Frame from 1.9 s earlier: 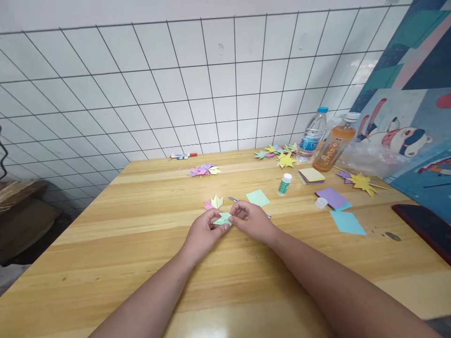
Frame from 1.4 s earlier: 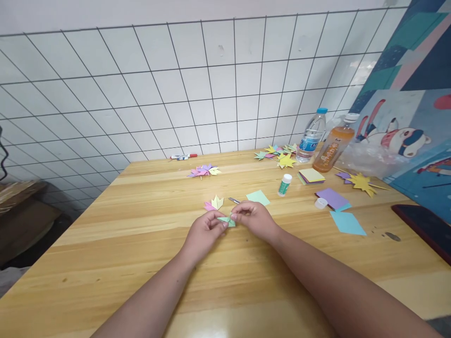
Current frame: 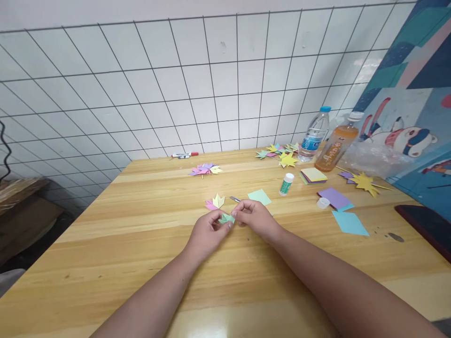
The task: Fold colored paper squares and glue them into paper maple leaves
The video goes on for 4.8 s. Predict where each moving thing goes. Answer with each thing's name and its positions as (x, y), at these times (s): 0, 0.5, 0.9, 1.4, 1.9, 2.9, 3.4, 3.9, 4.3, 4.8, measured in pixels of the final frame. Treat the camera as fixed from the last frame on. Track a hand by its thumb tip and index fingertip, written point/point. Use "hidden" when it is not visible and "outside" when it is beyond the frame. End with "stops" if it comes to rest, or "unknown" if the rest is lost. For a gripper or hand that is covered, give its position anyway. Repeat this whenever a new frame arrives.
folded green paper leaf piece: (227, 220) (227, 216) (230, 219) (234, 218) (237, 229) (236, 226) (233, 221) (232, 213) (231, 213) (255, 199)
left hand: (233, 223)/(231, 222) (234, 221)/(232, 224) (234, 230)/(227, 232) (234, 227)/(234, 231) (234, 230)/(234, 237) (234, 226)/(231, 231) (234, 223)/(230, 226) (232, 222)/(230, 228) (231, 220)/(228, 225) (216, 216)/(216, 202)
right hand: (231, 212)/(236, 215) (229, 219)/(232, 218) (226, 232)/(227, 221) (228, 220)/(232, 218) (228, 221)/(235, 224) (229, 220)/(233, 221) (228, 218)/(233, 219) (229, 220)/(239, 220) (230, 219)/(237, 221) (260, 190)/(263, 180)

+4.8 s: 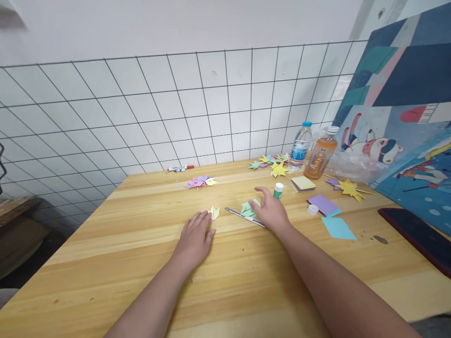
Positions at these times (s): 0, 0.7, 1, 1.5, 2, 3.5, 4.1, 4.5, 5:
pink and yellow folded paper leaf: (213, 213) (224, 227) (226, 227) (231, 229) (228, 231) (230, 230) (226, 231) stops
green and white glue stick: (278, 192) (273, 186) (247, 211) (246, 215) (235, 221) (237, 218) (233, 223) (234, 223) (264, 189)
left hand: (212, 229)/(212, 214) (214, 231)/(221, 221) (222, 242)/(231, 233) (225, 247)/(234, 239) (225, 247)/(236, 241) (225, 241)/(233, 240) (223, 242)/(233, 242) (224, 241)/(234, 241) (220, 238)/(231, 235)
right hand: (253, 201)/(256, 191) (266, 190)/(276, 179) (243, 210)/(244, 202) (239, 210)/(244, 208) (232, 223)/(232, 218) (233, 220)/(232, 215) (231, 225)/(230, 220) (231, 228)/(230, 224) (265, 189)/(270, 190)

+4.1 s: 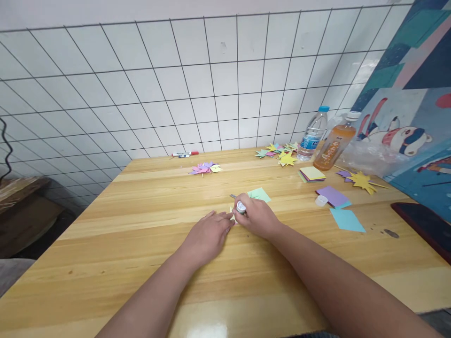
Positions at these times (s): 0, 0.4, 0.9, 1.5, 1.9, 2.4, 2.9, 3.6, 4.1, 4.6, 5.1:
folded green paper leaf piece: (252, 195) (252, 195) (252, 195) (252, 195) (252, 195) (253, 197) (227, 208) (227, 207) (226, 207) (237, 209) (235, 213)
green and white glue stick: (240, 208) (240, 209) (273, 176) (277, 180) stops
left hand: (228, 227)/(237, 228) (229, 226)/(239, 227) (225, 223)/(236, 220) (225, 224)/(235, 222) (228, 222)/(232, 221) (226, 214)/(228, 221) (230, 215)/(234, 220) (230, 215)/(230, 217) (228, 214)/(229, 219) (224, 218)/(227, 218) (225, 223)/(230, 223)
right hand: (236, 211)/(236, 206) (236, 214)/(235, 210) (274, 176)/(278, 178) (273, 186)/(278, 178) (266, 194)/(260, 189) (256, 195)/(253, 196) (243, 208)/(234, 197) (234, 211)/(239, 213) (231, 213)/(231, 205) (235, 210)/(238, 203) (236, 211)/(240, 210)

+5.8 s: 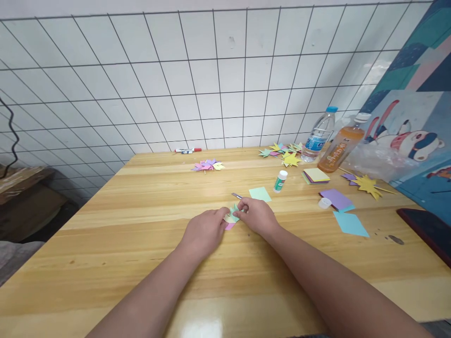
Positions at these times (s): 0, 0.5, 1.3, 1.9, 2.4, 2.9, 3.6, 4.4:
left hand: (223, 221)/(228, 218) (225, 223)/(225, 228) (229, 234)/(234, 228) (228, 235)/(234, 230) (227, 221)/(227, 215) (230, 222)/(227, 222) (223, 214)/(222, 216) (226, 215)/(223, 206)
right hand: (236, 213)/(239, 212) (236, 215)/(240, 213) (233, 213)/(241, 210) (231, 209)/(240, 207) (239, 216)/(238, 217) (236, 214)/(231, 217) (231, 217)/(232, 219) (229, 216)/(231, 215)

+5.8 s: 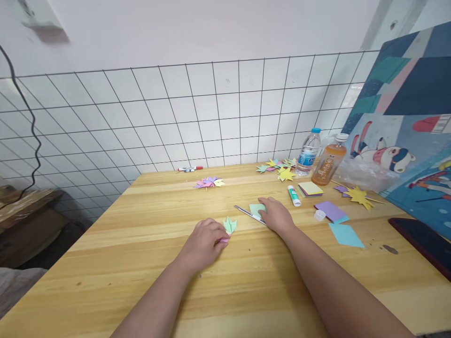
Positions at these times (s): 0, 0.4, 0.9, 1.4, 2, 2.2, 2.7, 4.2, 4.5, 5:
folded green paper leaf piece: (230, 225) (226, 222) (225, 220) (225, 218) stops
pink and yellow folded paper leaf: (225, 238) (224, 235) stops
light green paper square: (257, 210) (260, 209) (253, 208) (221, 218) (226, 226) (232, 226) (234, 223) (228, 222) (229, 218) (230, 217)
left hand: (226, 241)/(231, 241) (228, 236)/(230, 238) (226, 228)/(228, 230) (221, 219)/(223, 222) (225, 226)/(226, 232) (230, 232)/(232, 233) (227, 230)/(230, 234) (224, 227)/(224, 235) stops
right hand: (262, 210)/(259, 200) (264, 209)/(261, 204) (255, 209)/(256, 191) (241, 234)/(226, 229) (233, 232)/(230, 231) (234, 229)/(234, 230) (233, 228)/(231, 219) (235, 224)/(238, 227) (237, 220)/(239, 221) (237, 222)/(240, 226)

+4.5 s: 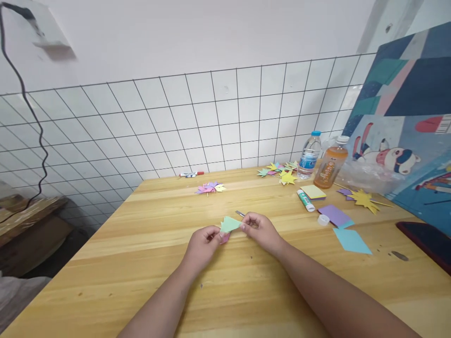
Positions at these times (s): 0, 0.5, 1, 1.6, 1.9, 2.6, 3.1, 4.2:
left hand: (226, 233)/(227, 240) (227, 234)/(227, 241) (229, 232)/(232, 235) (228, 229)/(232, 231) (227, 231)/(227, 223) (229, 233)/(230, 233) (234, 237)/(234, 233) (232, 237)/(232, 237)
right hand: (239, 226)/(241, 227) (238, 228)/(242, 232) (239, 228)/(237, 227) (239, 231)/(234, 218) (241, 233)/(235, 208) (240, 239)/(231, 235) (237, 229)/(238, 229) (234, 235)/(235, 213)

